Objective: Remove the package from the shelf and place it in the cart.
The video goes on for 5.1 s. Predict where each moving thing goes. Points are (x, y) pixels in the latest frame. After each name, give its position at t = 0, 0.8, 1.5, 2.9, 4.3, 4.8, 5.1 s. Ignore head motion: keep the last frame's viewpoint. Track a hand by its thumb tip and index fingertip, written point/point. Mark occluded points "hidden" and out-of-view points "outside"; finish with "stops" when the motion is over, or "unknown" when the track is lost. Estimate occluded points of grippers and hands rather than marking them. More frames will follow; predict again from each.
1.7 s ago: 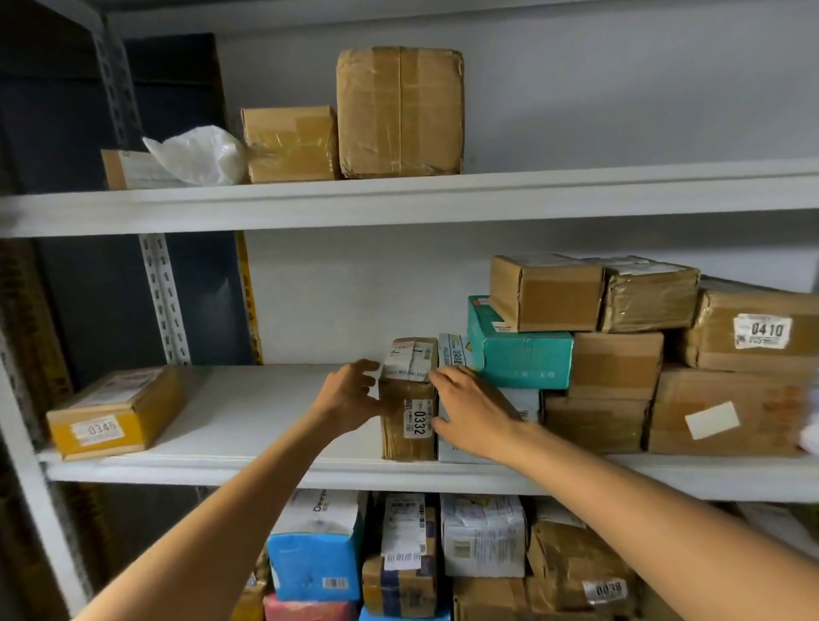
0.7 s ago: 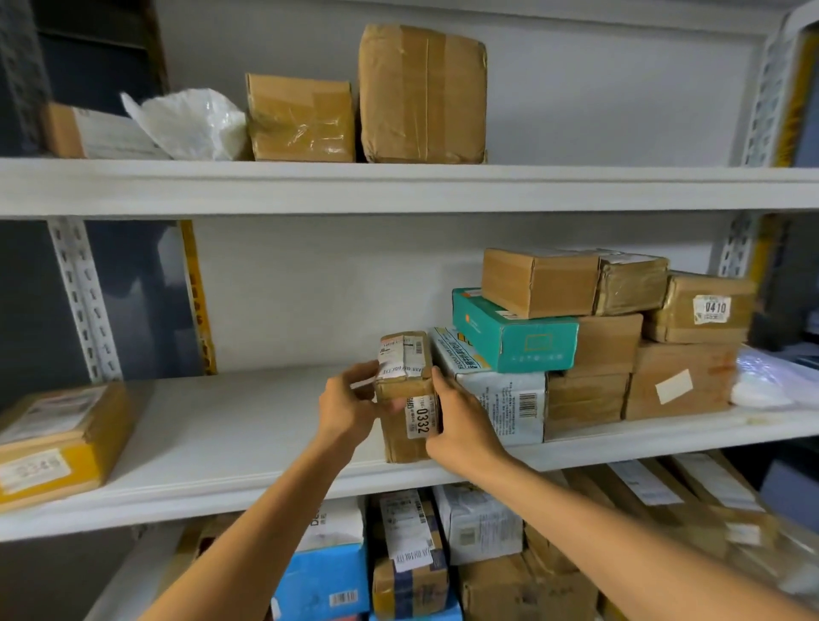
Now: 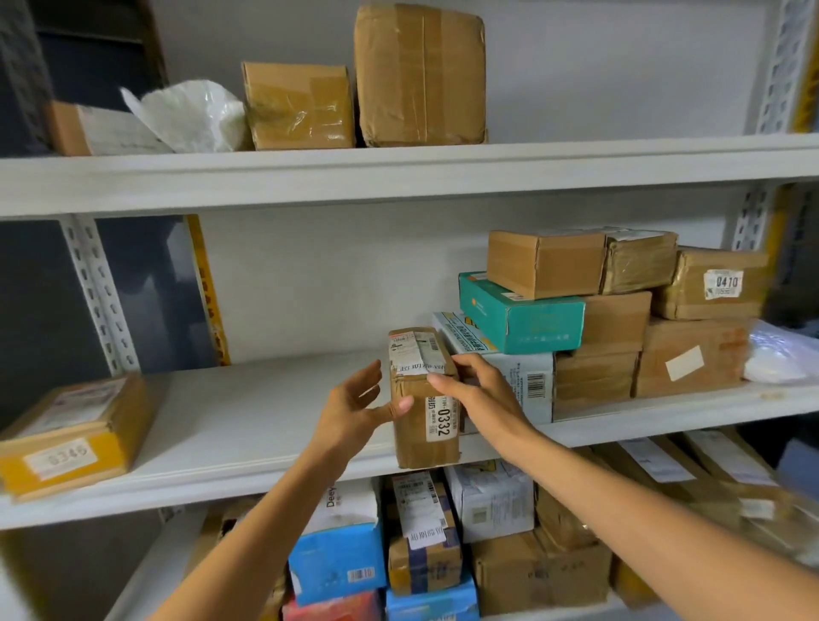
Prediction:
left hand: (414, 403)/(385, 361) (412, 425)/(395, 363) (413, 470)/(400, 375) unknown
right hand: (426, 377)/(439, 359) (416, 410)/(420, 370) (438, 464)/(449, 366) unknown

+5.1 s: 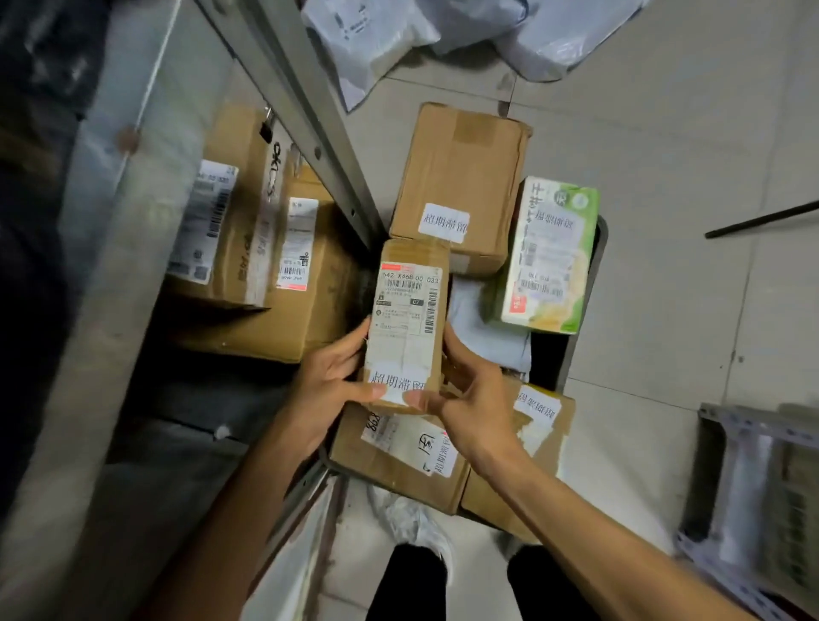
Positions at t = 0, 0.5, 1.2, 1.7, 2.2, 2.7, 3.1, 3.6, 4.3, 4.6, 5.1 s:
narrow cardboard box labeled 0332: (407, 324) (388, 312) (393, 314) (391, 344) stops
left hand: (379, 400)/(375, 321) (358, 373)/(359, 312) (380, 382)/(371, 337) (600, 553)/(581, 437) unknown
right hand: (410, 400)/(433, 318) (384, 376)/(410, 310) (428, 403)/(452, 357) unknown

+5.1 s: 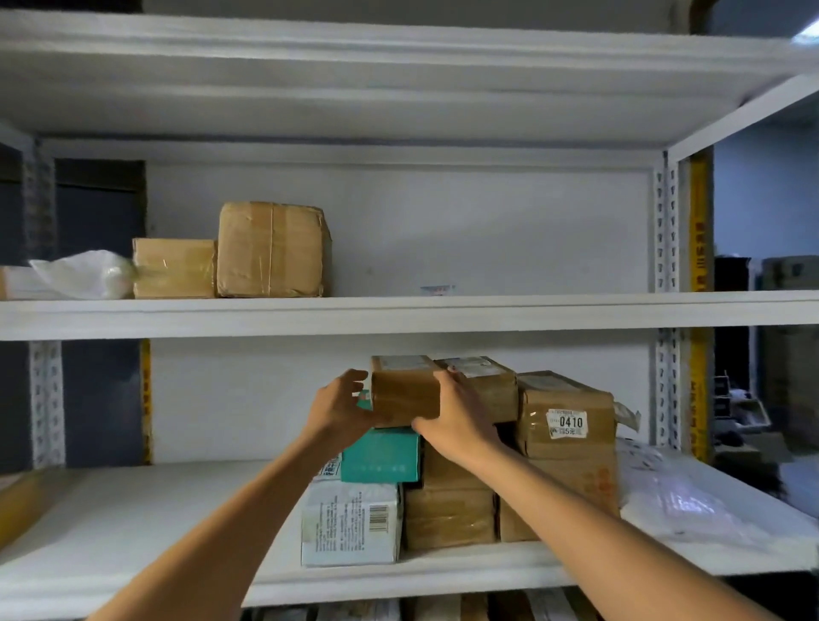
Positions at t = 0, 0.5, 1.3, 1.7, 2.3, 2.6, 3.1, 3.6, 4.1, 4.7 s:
small flat cardboard box with white label: (404, 389) (390, 389) (373, 383) (367, 414) (419, 415) (597, 466) hidden hidden hidden hidden
left hand: (393, 415)/(368, 375) (363, 416)/(356, 374) (347, 397)/(343, 377) (333, 459)/(320, 422) (388, 461)/(371, 412) (558, 508)/(535, 447) unknown
right hand: (410, 417)/(431, 366) (427, 424)/(415, 375) (372, 400)/(395, 384) (370, 453)/(396, 410) (413, 455)/(441, 403) (593, 528)/(629, 454) unknown

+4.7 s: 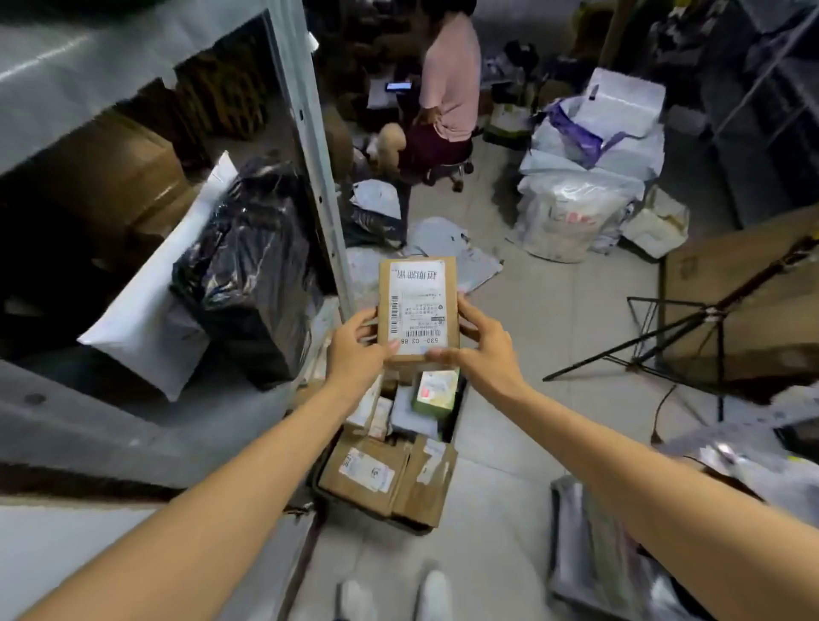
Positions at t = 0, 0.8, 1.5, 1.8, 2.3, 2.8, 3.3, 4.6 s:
small flat cardboard box with white label: (418, 310) (398, 393) (398, 389) (397, 386) (400, 355) (400, 355) hidden hidden
left hand: (395, 347)/(380, 313) (388, 412)/(380, 392) (383, 403)/(382, 391) (385, 395)/(381, 386) (413, 320)/(409, 307) (462, 113)/(454, 103) (434, 89)/(418, 82) unknown
right hand: (425, 354)/(443, 290) (403, 419)/(414, 402) (401, 413)/(413, 398) (403, 405)/(416, 397) (428, 325)/(440, 318) (475, 132)/(497, 117) (499, 81)/(526, 60) unknown

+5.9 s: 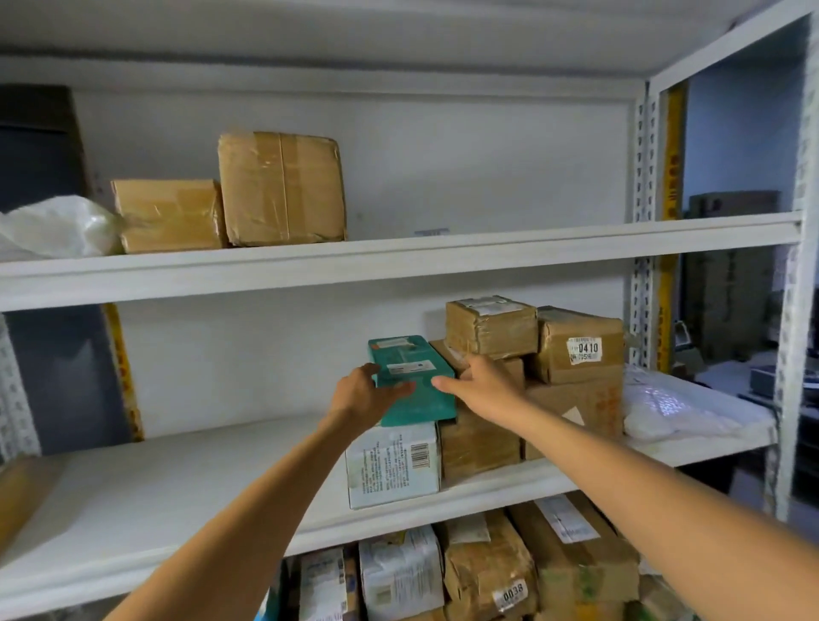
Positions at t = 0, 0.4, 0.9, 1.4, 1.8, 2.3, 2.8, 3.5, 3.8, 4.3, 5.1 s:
teal box: (412, 380) (412, 386) (411, 380) (385, 391) (417, 409) (592, 410) hidden hidden hidden hidden hidden
left hand: (408, 382)/(387, 369) (398, 375)/(384, 385) (393, 435)/(374, 400) (363, 487)/(346, 458) (402, 519)/(377, 450) (574, 530)/(553, 442) outside unknown
right hand: (430, 381)/(441, 364) (428, 382)/(447, 382) (430, 443)/(450, 386) (407, 488)/(424, 400) (439, 517)/(454, 410) (626, 543)/(650, 424) unknown

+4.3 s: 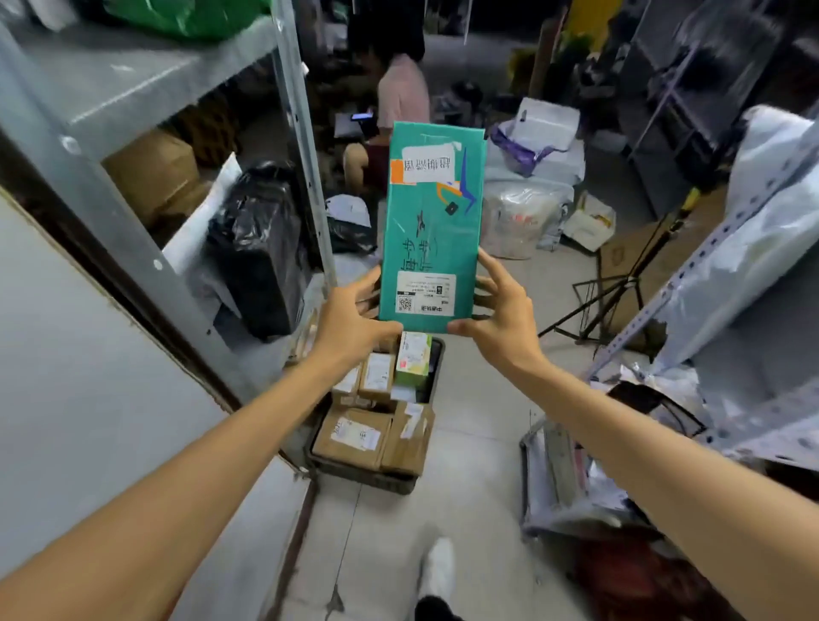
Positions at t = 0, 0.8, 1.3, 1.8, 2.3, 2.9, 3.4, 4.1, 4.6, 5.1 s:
teal box: (431, 228) (423, 344) (403, 345) (371, 384) (355, 427) (356, 427) (358, 427) (358, 427) (358, 427) hidden
left hand: (400, 331)/(386, 265) (406, 386)/(397, 348) (389, 380)/(381, 349) (397, 411)/(364, 399) (385, 437)/(355, 441) (384, 447)/(356, 444) (379, 405)/(363, 400) (355, 276)/(337, 267) (271, 394)/(240, 383) unknown
right hand: (449, 324)/(473, 246) (432, 388)/(442, 347) (413, 379)/(419, 344) (408, 393)/(391, 365) (390, 420)/(369, 404) (388, 421)/(369, 405) (394, 395)/(385, 386) (378, 259)/(377, 249) (343, 351)/(317, 320) unknown

